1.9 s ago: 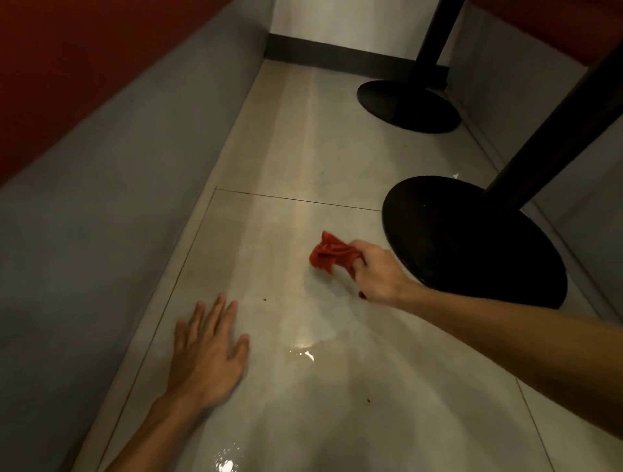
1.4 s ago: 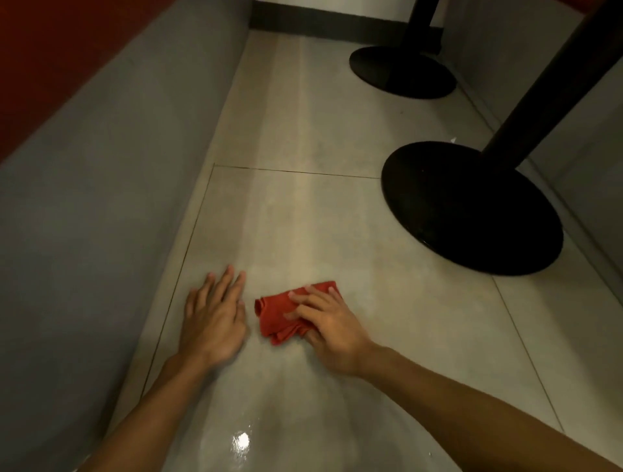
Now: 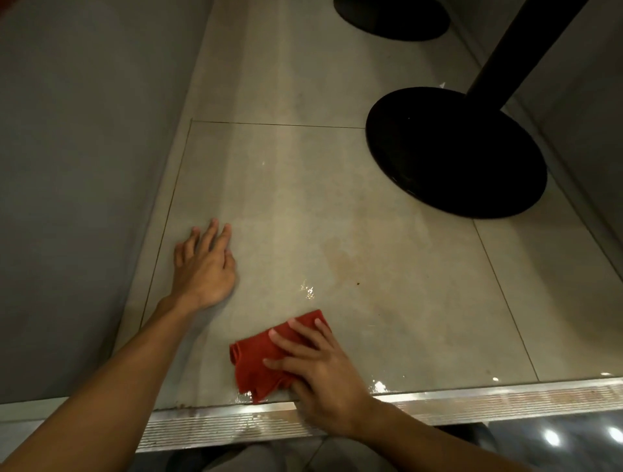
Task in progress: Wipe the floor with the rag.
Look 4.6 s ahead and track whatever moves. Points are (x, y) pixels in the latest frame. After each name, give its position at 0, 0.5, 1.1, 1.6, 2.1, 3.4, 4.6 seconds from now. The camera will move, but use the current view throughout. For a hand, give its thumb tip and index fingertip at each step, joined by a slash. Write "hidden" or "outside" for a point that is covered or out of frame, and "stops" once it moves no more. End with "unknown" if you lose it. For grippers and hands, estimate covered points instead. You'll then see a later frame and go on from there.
red cleaning rag: (270, 357) (264, 388) (321, 394) (351, 326) (355, 171) (352, 186) (355, 307)
left hand: (228, 250)/(226, 224) (229, 252)/(227, 225) (240, 258)/(235, 233) (297, 264)/(291, 240) (299, 259)/(286, 230) (300, 258)/(285, 228) (295, 259)/(285, 231)
right hand: (290, 382)/(265, 358) (289, 417)/(256, 396) (353, 403)/(321, 404) (377, 311)/(356, 316) (370, 181)/(352, 173) (366, 202)/(347, 182) (386, 315)/(356, 306)

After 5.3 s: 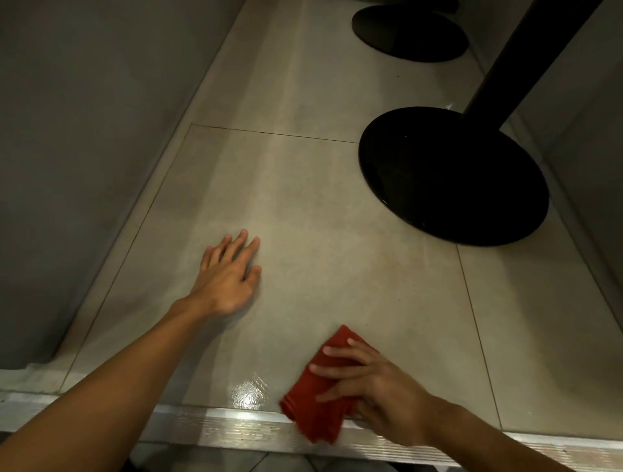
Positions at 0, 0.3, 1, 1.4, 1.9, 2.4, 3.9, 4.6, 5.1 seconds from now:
red cleaning rag: (321, 387) (387, 397) (390, 211) (356, 200) (403, 233) (367, 225) (432, 412) (494, 389) (357, 357)
left hand: (258, 264)/(256, 236) (257, 266)/(256, 237) (315, 260)/(309, 234) (316, 262)/(309, 233) (314, 263)/(309, 234) (315, 263)/(310, 234) stops
right hand: (349, 400)/(317, 393) (412, 407)/(379, 398) (403, 222)/(392, 202) (366, 218)/(353, 192) (416, 257)/(409, 224) (390, 240)/(372, 219) (463, 419)/(428, 406) (494, 440)/(504, 401) (380, 391)/(360, 353)

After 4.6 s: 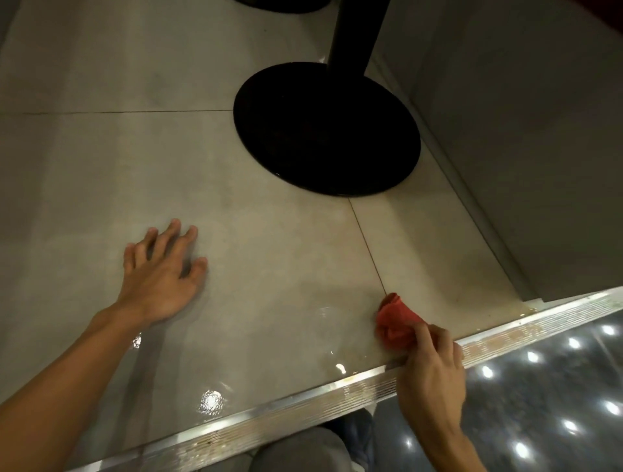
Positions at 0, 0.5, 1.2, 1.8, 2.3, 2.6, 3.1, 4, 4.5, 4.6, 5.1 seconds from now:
red cleaning rag: (398, 322) (265, 340) (194, 396) (344, 375) (239, 308) (276, 342) (395, 354) (420, 153) (425, 151) (429, 166) (437, 175)
left hand: (202, 259)/(194, 228) (202, 260)/(194, 229) (203, 257)/(193, 226) (202, 257)/(194, 226) (217, 257)/(210, 227) (214, 260)/(208, 228) (214, 263)/(205, 234) (372, 188)/(366, 166) stops
right hand: (405, 367)/(407, 330) (293, 366)/(269, 335) (244, 413)/(199, 392) (371, 377)/(343, 381) (273, 320)/(239, 309) (309, 353)/(279, 351) (415, 340)/(396, 342) (433, 167)/(432, 152) (426, 167)/(429, 155) (432, 184)/(431, 171) (437, 194)/(441, 179)

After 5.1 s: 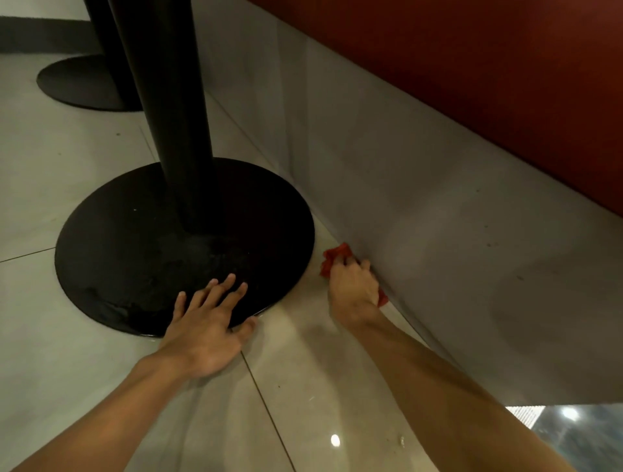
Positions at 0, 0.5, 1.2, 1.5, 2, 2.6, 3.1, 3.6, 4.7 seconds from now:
red cleaning rag: (337, 259) (337, 278) (424, 373) (424, 377) (371, 435) (440, 431) (447, 420) outside (350, 460)
left hand: (255, 312)/(246, 276) (252, 311)/(245, 277) (248, 319)/(242, 283) (265, 402)/(267, 352) (261, 398)/(259, 356) (259, 396)/(259, 357) (265, 397)/(259, 357) (264, 398)/(260, 357) (245, 359)/(248, 331)
right hand: (342, 283)/(343, 261) (358, 297)/(332, 272) (448, 411)/(427, 361) (456, 414)/(437, 376) outside/(379, 428) (488, 464)/(456, 422) (470, 468)/(459, 416) outside/(392, 470) (390, 464)/(351, 450)

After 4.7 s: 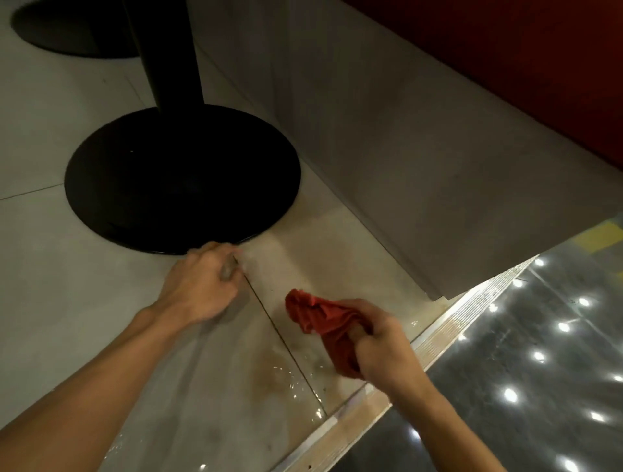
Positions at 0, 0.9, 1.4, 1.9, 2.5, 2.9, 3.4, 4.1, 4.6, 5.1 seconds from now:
red cleaning rag: (326, 323) (282, 211) (281, 248) (297, 198) (272, 244) (292, 218) (252, 250) (289, 191) (295, 173) (304, 184)
left hand: (242, 263)/(243, 244) (233, 240)/(226, 219) (224, 231)/(226, 219) (229, 234)/(226, 218) (229, 236)/(224, 218) (227, 237)/(225, 219) (223, 244)/(225, 219) (214, 242)/(225, 219) stops
right hand: (357, 327)/(326, 314) (298, 228)/(292, 205) (294, 244)/(285, 228) (299, 192)/(292, 177) (269, 249)/(275, 227) (287, 223)/(294, 200) (245, 246)/(266, 227) (286, 195)/(283, 177) (302, 190)/(301, 161) (312, 202)/(307, 171)

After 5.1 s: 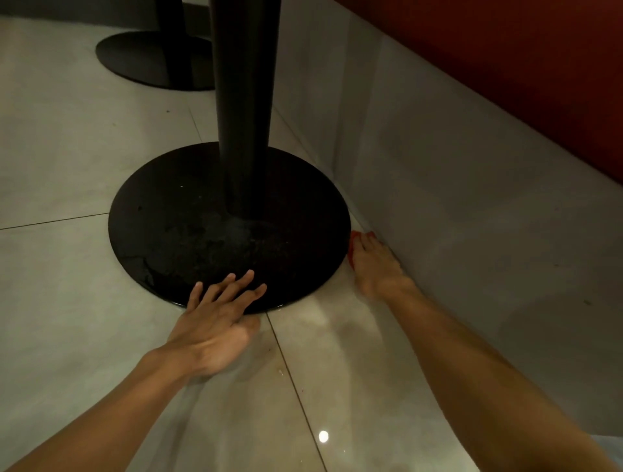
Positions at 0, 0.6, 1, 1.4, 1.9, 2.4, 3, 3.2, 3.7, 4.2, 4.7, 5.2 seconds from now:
red cleaning rag: (353, 245) (343, 291) (268, 330) (350, 334) (401, 344) (375, 431) outside (416, 455) outside outside (353, 289) (261, 326)
left hand: (253, 313)/(267, 278) (255, 317)/(268, 281) (252, 313)/(268, 282) (247, 305)/(264, 282) (161, 430)/(172, 373) (171, 417)/(173, 373) (177, 439)/(176, 381) (178, 461)/(177, 399) (178, 458)/(179, 398) (150, 461)/(164, 400) (147, 417)/(146, 366) (148, 417)/(144, 366)
right hand: (360, 267)/(358, 232) (330, 307)/(343, 275) (238, 371)/(242, 323) (364, 321)/(350, 308) (408, 372)/(417, 339) (396, 467)/(382, 434) outside/(381, 467) outside/(419, 441) outside outside (359, 304)/(359, 295) (256, 349)/(269, 317)

